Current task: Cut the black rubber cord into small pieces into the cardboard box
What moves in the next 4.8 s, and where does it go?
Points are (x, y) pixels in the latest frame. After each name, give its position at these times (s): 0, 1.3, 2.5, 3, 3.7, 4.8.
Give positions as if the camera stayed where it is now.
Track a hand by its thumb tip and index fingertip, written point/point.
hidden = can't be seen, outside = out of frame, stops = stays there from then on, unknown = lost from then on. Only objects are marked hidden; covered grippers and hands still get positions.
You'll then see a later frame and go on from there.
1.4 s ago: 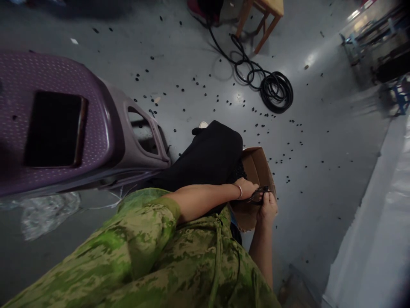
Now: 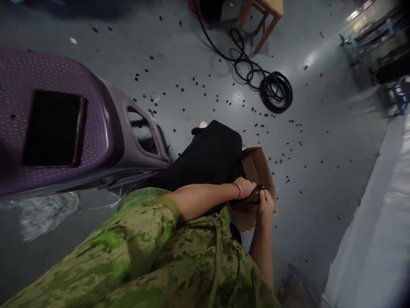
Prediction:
black rubber cord: hidden (258, 188) (259, 187) (264, 187) (265, 189) (263, 197)

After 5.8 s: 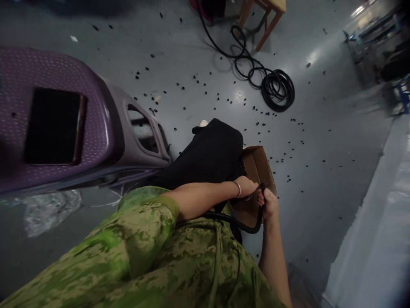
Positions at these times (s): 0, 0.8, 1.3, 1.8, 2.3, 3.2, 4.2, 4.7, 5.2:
black rubber cord: (262, 198) (261, 199) (260, 189) (258, 184) (262, 192) stops
right hand: (264, 190)/(259, 191) (264, 191)/(259, 193) (260, 188)/(257, 187) (258, 184)/(259, 182) (262, 190)/(260, 189) (260, 191)/(258, 190) (256, 192)/(254, 195) stops

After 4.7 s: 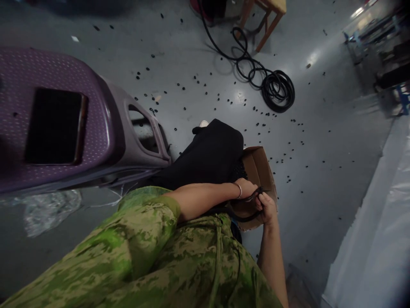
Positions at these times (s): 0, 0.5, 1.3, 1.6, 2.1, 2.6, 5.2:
black-handled scissors: (254, 194) (254, 193) (251, 194) (252, 194) (252, 192) (253, 192) (265, 207)
black rubber cord: (259, 192) (260, 191) (258, 187) (258, 187) (258, 188) (260, 186) (248, 210)
left hand: (253, 196)/(252, 191) (249, 199)/(249, 191) (249, 197)/(248, 191) (248, 197)/(248, 192) (249, 195)/(249, 189) (250, 194)/(250, 189) (257, 204)/(252, 199)
right hand: (258, 194)/(256, 195) (257, 192)/(257, 196) (257, 190)/(259, 188) (257, 190)/(259, 189) (256, 189)/(255, 186) (259, 189)/(260, 187) unknown

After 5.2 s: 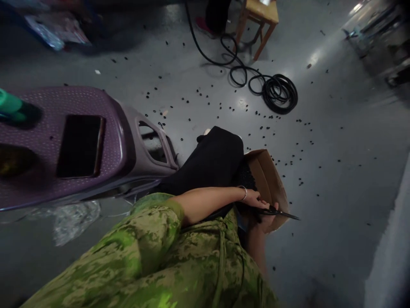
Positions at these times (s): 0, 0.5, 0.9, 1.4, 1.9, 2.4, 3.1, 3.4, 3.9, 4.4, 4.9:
black-handled scissors: (274, 211) (274, 214) (276, 225) (240, 220) (238, 215) stops
black rubber cord: (256, 215) (260, 208) (272, 202) (233, 168) stops
left hand: (264, 209)/(260, 203) (252, 218)/(262, 204) (264, 206)/(265, 203) (249, 193)/(246, 189) (249, 193)/(246, 189) (246, 194)/(245, 190) (247, 199)/(244, 196) (246, 202)/(244, 199) (244, 201)/(242, 198) (245, 197)/(245, 195) (243, 197)/(244, 198)

